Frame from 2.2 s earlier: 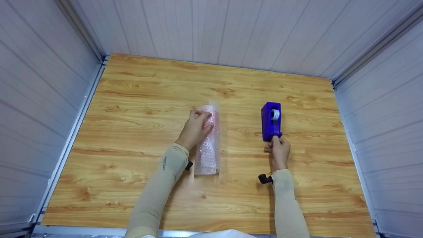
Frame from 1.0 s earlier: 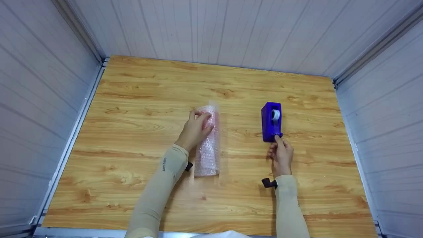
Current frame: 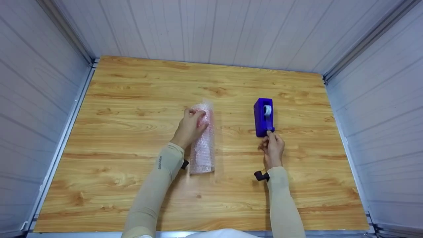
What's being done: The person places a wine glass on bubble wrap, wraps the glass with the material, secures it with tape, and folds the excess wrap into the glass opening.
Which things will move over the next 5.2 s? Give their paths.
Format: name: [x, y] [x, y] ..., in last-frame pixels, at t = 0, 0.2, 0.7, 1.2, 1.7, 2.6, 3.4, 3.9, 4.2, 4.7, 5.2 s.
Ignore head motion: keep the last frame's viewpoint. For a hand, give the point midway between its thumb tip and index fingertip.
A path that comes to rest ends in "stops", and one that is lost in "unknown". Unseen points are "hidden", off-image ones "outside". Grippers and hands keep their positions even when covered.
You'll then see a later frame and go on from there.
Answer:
right hand: [266, 134] [265, 134] [266, 136] [264, 134] [260, 137] [234, 132] [211, 130] [202, 132] [206, 131] stops

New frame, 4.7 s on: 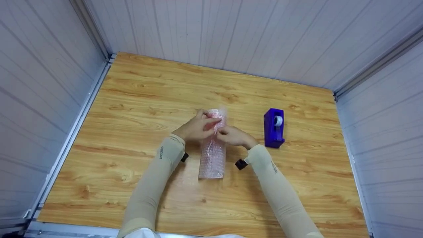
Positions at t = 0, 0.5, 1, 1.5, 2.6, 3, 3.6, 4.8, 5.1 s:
red wine glass in bubble wrap: [213, 144] [214, 144] [213, 144] [212, 144] [211, 143] [211, 143] [215, 137] [226, 128] [227, 130]
left hand: [216, 123] [216, 127] [215, 127] [213, 127] [212, 120] [210, 120] [209, 112] [223, 120] [224, 123]
right hand: [217, 136] [219, 137] [225, 139] [224, 134] [221, 131] [223, 132] [228, 122] [239, 125] [240, 127]

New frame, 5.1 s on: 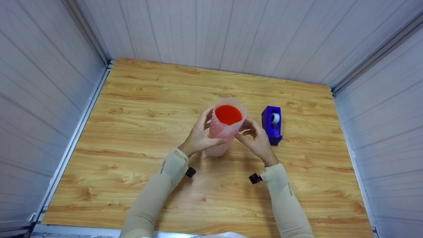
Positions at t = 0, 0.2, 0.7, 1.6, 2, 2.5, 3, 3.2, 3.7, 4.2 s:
right hand: [236, 125] [236, 124] [239, 121] [230, 124] [229, 118] [222, 125] [221, 125] [221, 124] [225, 130] [223, 129]

